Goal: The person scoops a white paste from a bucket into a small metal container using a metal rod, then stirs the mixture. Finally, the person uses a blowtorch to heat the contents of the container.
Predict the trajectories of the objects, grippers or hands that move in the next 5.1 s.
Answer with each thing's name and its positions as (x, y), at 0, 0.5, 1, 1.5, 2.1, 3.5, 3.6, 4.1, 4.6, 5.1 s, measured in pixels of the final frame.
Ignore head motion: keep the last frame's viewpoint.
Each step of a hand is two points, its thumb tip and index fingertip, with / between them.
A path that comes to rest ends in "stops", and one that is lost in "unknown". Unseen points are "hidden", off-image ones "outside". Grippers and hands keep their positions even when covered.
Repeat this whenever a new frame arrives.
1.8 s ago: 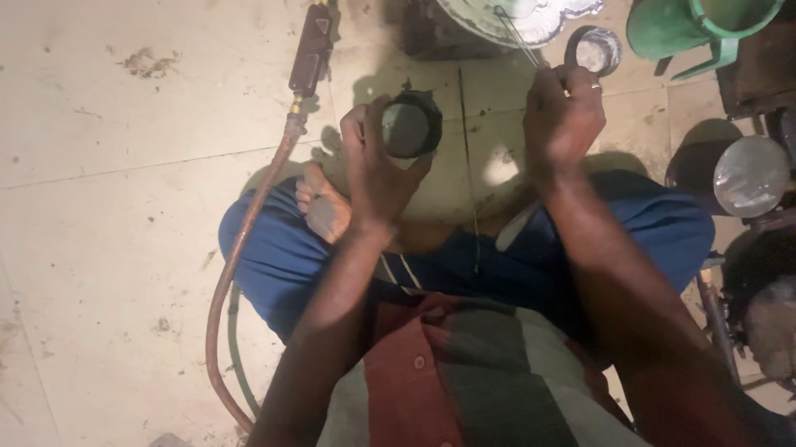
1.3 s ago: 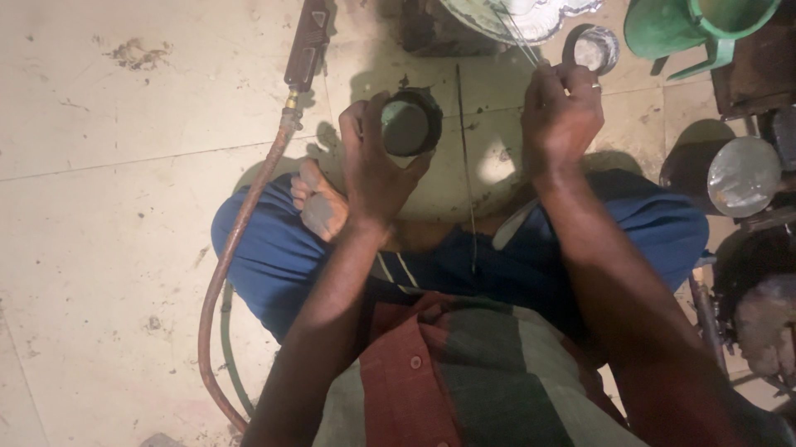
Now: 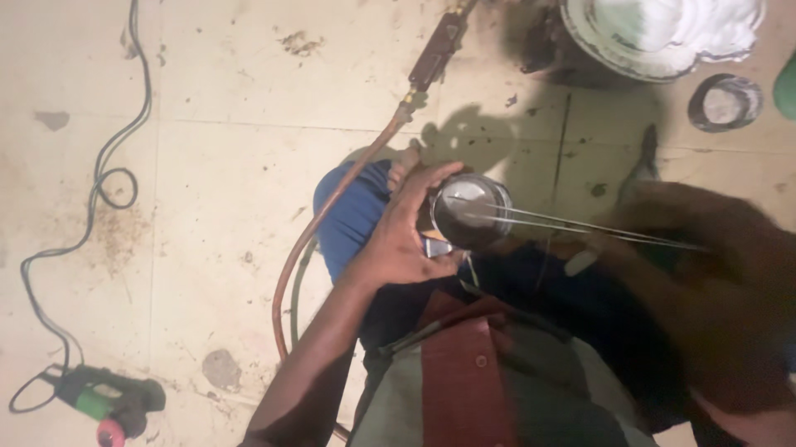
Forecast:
small round metal container: (471, 210) (431, 257) (425, 259) (415, 228) (421, 229) (432, 230) (433, 230) (428, 212) (437, 218) (440, 222)
long metal tweezers: (585, 228) (567, 264) (535, 289) (572, 260) (503, 288) (506, 277) (508, 277) (561, 301) (671, 135) (634, 103)
left hand: (461, 256)/(456, 167) (394, 302)/(432, 209) (389, 295)/(422, 211) (358, 214)/(422, 189) (380, 188)/(426, 181) (392, 194)/(445, 179) (392, 194)/(444, 176) (385, 182)/(445, 174) (401, 187)/(457, 197) (408, 191)/(455, 202)
right hand: (612, 251)/(644, 213) (554, 297)/(564, 262) (509, 300)/(511, 281) (479, 283)/(482, 268) (471, 275)/(475, 263) (482, 268)/(487, 256) (484, 266)/(489, 255) (505, 244)/(511, 232) (664, 136)/(674, 128) (634, 127)/(630, 115)

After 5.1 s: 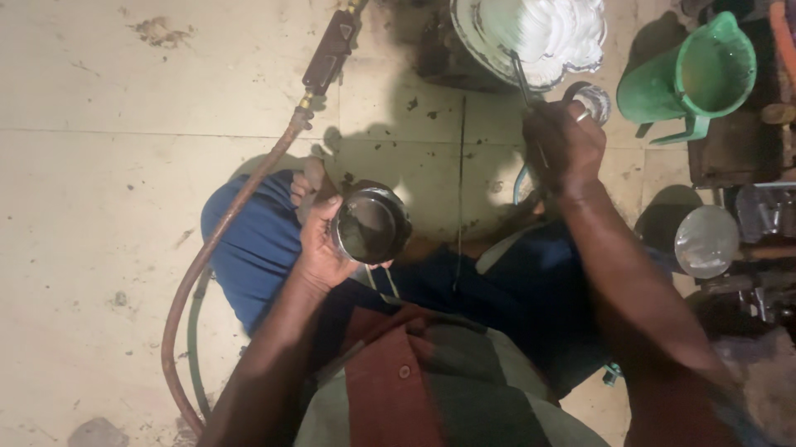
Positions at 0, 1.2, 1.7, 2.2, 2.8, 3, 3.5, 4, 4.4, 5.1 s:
long metal tweezers: (530, 106) (534, 108) (560, 96) (545, 106) (559, 95) (560, 94) (557, 94) (569, 90) (516, 238) (430, 262)
right hand: (530, 127)/(528, 117) (534, 125)/(531, 105) (559, 98)/(572, 94) (542, 100)/(550, 100) (554, 93)/(563, 88) (554, 91)/(561, 90) (550, 92)/(556, 89) (562, 89)/(569, 86) (527, 235)/(524, 233) (430, 264)/(423, 257)

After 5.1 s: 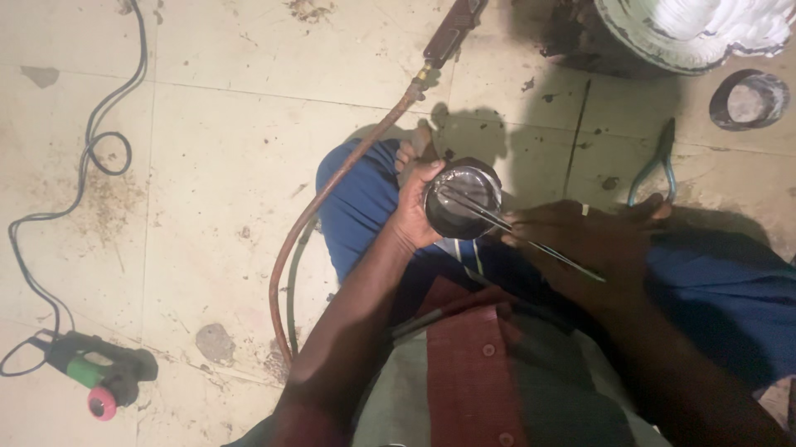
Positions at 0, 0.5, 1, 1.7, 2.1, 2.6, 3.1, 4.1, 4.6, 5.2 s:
long metal tweezers: (521, 235) (524, 229) (527, 218) (522, 221) (511, 232) (528, 218) (576, 203) (724, 31) (709, 33) (708, 33)
right hand: (520, 237)/(514, 228) (514, 229)/(521, 208) (513, 222)/(521, 203) (503, 225)/(514, 204) (498, 230)/(504, 223) (510, 217)/(519, 211) (578, 206)/(591, 209) (714, 36)/(731, 25) (701, 31)/(708, 29) (702, 36)/(781, 10)

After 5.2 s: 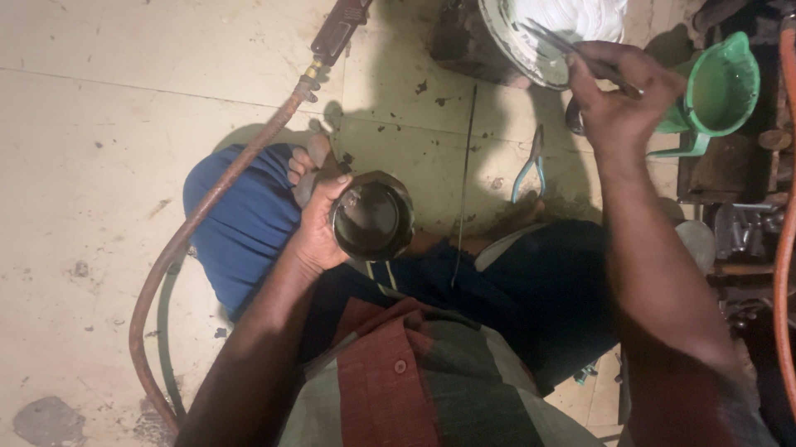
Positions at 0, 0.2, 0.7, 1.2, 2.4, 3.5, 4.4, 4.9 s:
long metal tweezers: (581, 58) (625, 83) (449, 245) (445, 235) (431, 249) (592, 104) (535, 83) (536, 83)
left hand: (344, 176)/(393, 187) (346, 172)/(389, 177) (342, 172)/(385, 180) (343, 176)/(386, 184) (346, 176)/(389, 187) (335, 171)/(380, 177) (339, 179)/(388, 185) (336, 179)/(382, 187)
right hand: (577, 61)/(630, 45) (617, 83)/(637, 79) (439, 250)/(446, 240) (432, 236)/(441, 220) (421, 251)/(426, 240) (586, 103)/(596, 101) (539, 101)/(534, 91) (536, 94)/(537, 93)

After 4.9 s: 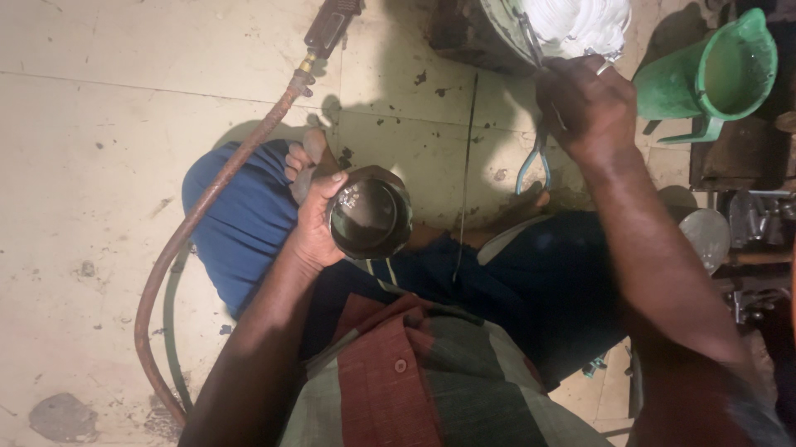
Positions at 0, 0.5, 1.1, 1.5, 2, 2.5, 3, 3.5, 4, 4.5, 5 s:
long metal tweezers: (542, 71) (498, 147) (442, 244) (444, 241) (456, 212) (453, 205) (476, 192) (623, 76) (596, 53) (577, 33) (566, 36)
left hand: (336, 173)/(383, 182) (344, 167)/(387, 174) (342, 169)/(384, 177) (343, 171)/(385, 181) (349, 171)/(390, 180) (346, 170)/(392, 185) (345, 168)/(391, 181) (337, 170)/(382, 180) (337, 173)/(381, 179) (344, 176)/(394, 185) (340, 178)/(398, 195)
right hand: (542, 82)/(543, 81) (530, 171)/(542, 153) (430, 250)/(438, 236) (454, 257)/(445, 247) (450, 215)/(441, 193) (443, 213)/(437, 193) (487, 206)/(485, 200) (615, 72)/(623, 69) (591, 57)/(605, 45) (572, 37)/(582, 27) (564, 35)/(569, 29)

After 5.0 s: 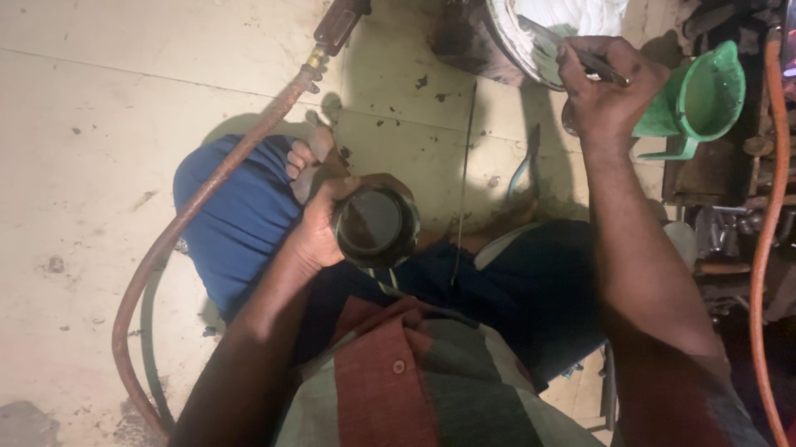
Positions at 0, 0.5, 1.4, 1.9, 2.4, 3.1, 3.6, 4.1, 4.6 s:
long metal tweezers: (572, 51) (568, 54) (492, 178) (449, 246) (457, 248) (456, 237) (458, 243) (452, 247) (447, 250)
left hand: (347, 176)/(403, 196) (349, 176)/(404, 194) (351, 170)/(388, 179) (344, 169)/(383, 179) (345, 171)/(385, 183) stops
right hand: (570, 50)/(575, 44) (565, 51)/(597, 39) (550, 193)/(563, 183) (437, 245)/(444, 230) (449, 252)/(455, 238) (444, 232)/(450, 219) (441, 245)/(443, 230) (436, 249)/(444, 235) (436, 252)/(442, 240)

